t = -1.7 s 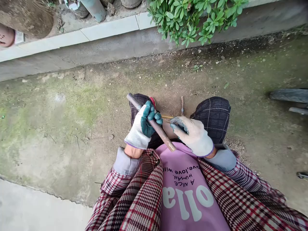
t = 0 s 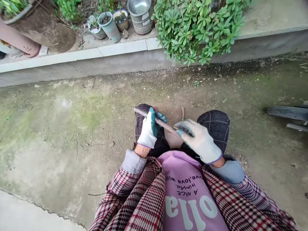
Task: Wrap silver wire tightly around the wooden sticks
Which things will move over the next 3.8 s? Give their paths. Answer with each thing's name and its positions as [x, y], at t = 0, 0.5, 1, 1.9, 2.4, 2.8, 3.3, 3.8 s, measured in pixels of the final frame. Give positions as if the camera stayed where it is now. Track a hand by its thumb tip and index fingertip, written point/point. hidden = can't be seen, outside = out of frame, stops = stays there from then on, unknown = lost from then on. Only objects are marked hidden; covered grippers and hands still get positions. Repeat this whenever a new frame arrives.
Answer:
wooden stick: [158, 122] [166, 120] [186, 120] [192, 119] [187, 129] [188, 105] [190, 88] [186, 96]
thin silver wire: hidden hidden hidden [188, 116] [183, 129] [185, 103] [186, 87] [182, 96]
left hand: [153, 107]/[159, 116] [167, 107]/[170, 112] [193, 122]/[189, 122] [182, 134]/[178, 133] [175, 131]/[174, 132] [183, 116]/[180, 118] [184, 97]/[180, 101] unknown
right hand: [178, 130]/[175, 125] [182, 132]/[178, 127] [188, 132]/[184, 136] [194, 129]/[191, 128] unknown

